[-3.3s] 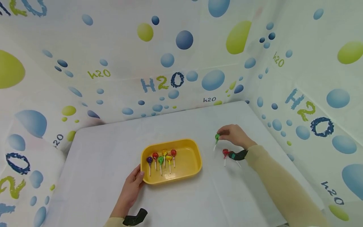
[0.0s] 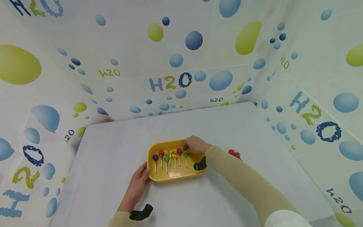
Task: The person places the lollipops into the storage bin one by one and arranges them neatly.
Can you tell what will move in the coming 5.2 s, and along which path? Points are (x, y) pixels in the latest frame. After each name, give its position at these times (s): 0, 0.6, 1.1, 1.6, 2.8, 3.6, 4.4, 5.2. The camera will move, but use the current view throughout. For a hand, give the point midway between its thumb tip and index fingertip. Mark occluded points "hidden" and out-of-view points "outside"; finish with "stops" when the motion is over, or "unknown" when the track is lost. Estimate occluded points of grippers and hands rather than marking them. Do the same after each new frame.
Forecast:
red lollipop: (237, 155) (237, 155) (237, 155) (237, 155) (240, 156) (223, 142) (193, 160) (194, 162)
right hand: (181, 152) (181, 150) (199, 137) (241, 138) (234, 155) (217, 140) (187, 156) (188, 159)

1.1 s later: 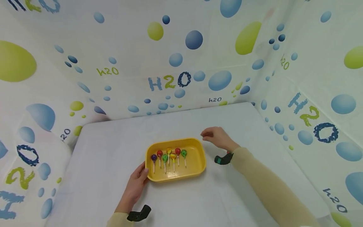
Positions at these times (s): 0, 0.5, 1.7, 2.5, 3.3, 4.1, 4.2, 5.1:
red lollipop: (236, 155) (236, 155) (238, 156) (222, 142) (192, 160) stops
right hand: (198, 137) (239, 138) (232, 154) (216, 140) (186, 156) (186, 159) stops

